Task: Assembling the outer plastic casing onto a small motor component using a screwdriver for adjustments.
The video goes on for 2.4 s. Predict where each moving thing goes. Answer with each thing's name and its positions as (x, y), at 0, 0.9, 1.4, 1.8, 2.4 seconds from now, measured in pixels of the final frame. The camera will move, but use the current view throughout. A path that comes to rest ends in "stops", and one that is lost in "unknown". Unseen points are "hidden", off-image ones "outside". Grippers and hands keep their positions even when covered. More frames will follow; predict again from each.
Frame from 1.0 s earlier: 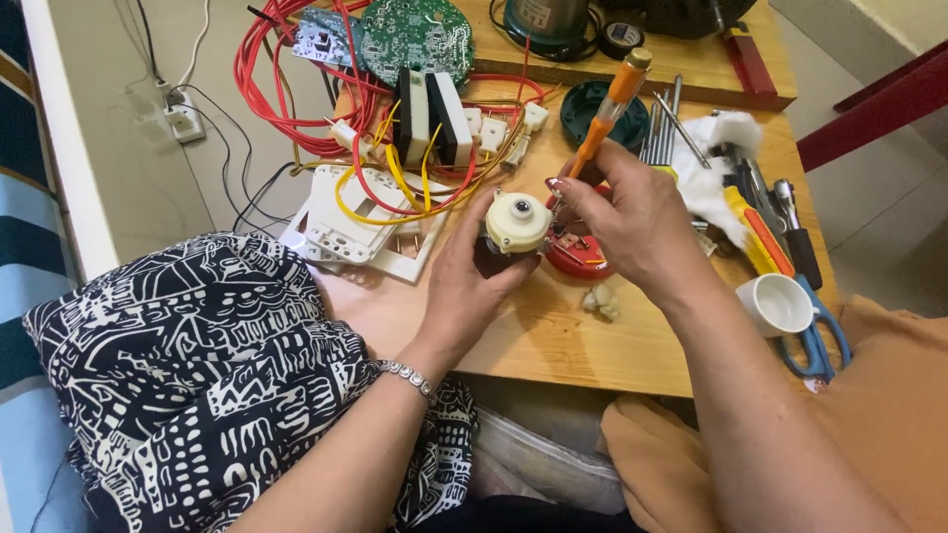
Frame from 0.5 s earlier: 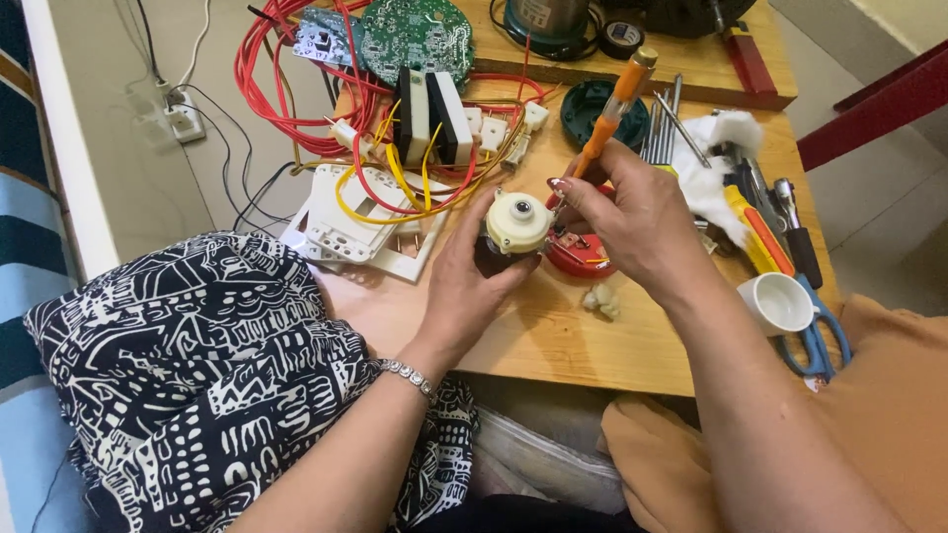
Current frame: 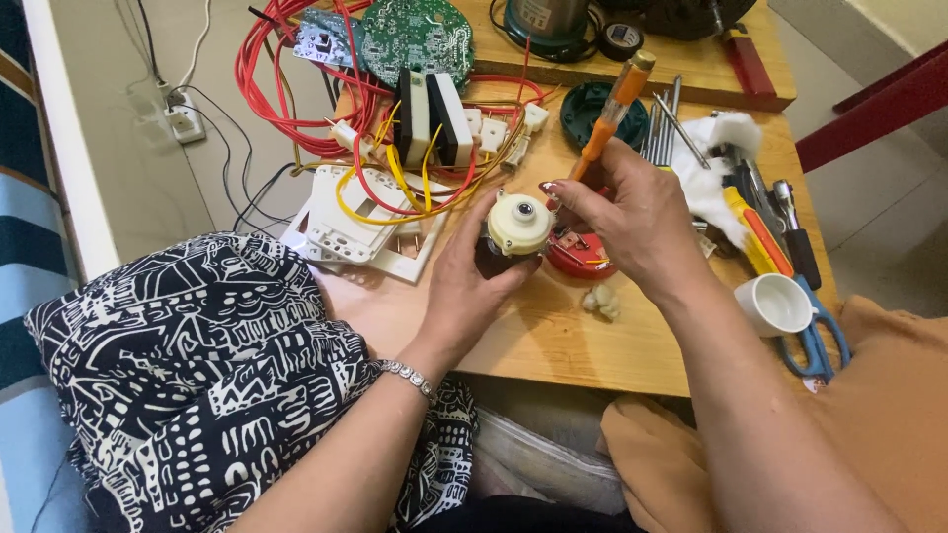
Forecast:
orange screwdriver: (600, 133) (599, 132) (595, 133) (546, 156) (588, 139)

